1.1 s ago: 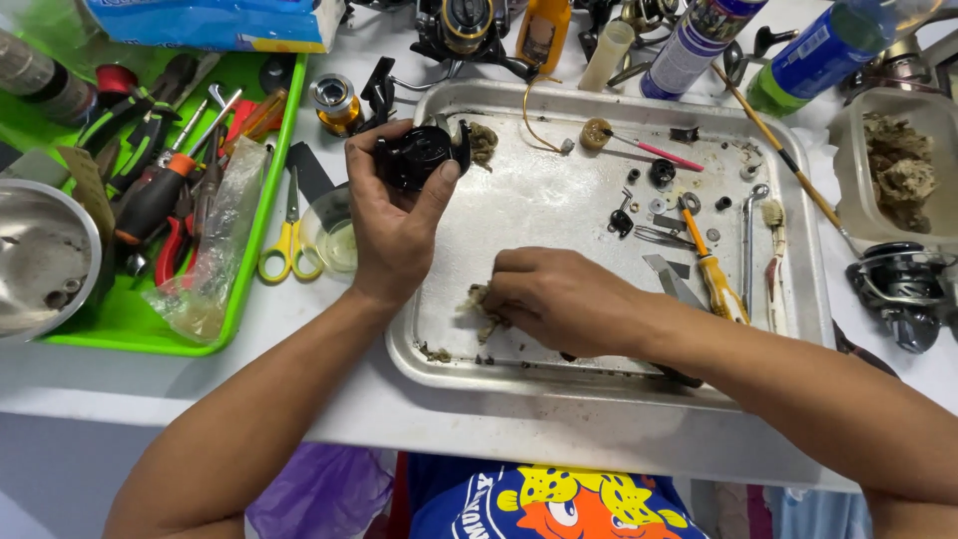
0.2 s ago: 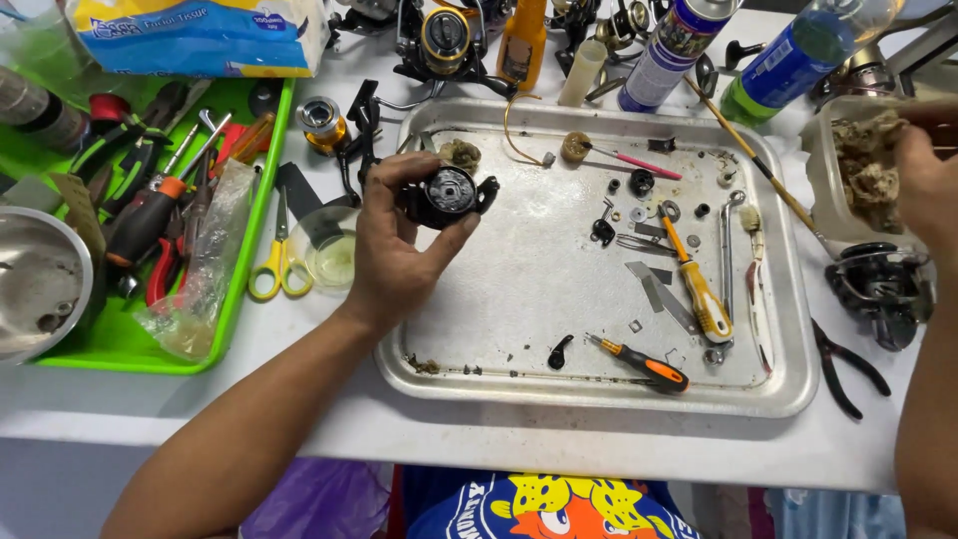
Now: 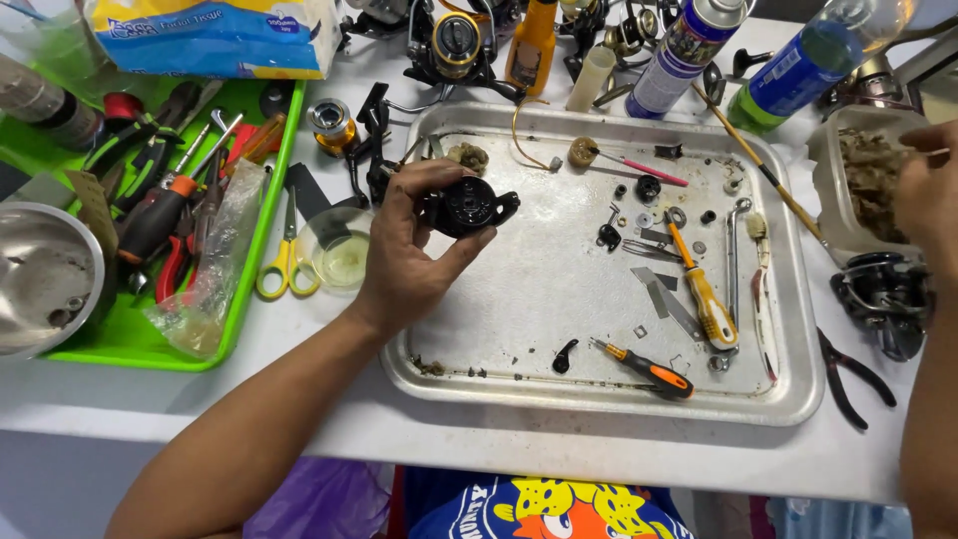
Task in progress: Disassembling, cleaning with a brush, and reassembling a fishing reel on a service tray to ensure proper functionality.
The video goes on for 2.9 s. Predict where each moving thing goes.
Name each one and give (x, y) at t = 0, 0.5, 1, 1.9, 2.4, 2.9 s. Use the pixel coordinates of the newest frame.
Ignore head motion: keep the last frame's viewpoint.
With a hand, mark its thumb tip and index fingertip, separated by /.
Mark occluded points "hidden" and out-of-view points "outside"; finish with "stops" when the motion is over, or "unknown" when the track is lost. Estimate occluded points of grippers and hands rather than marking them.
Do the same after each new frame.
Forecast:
black fishing reel rotor: (465, 207) (506, 246) (508, 252) (533, 239) (530, 246) (532, 251)
left hand: (487, 234)/(454, 173) (517, 271)/(505, 216) (521, 278)/(504, 223) unknown
right hand: (915, 155)/(908, 140) (633, 270)/(632, 227) (544, 275)/(535, 236) (566, 256)/(563, 231) (564, 261)/(559, 241) (555, 252)/(560, 193)

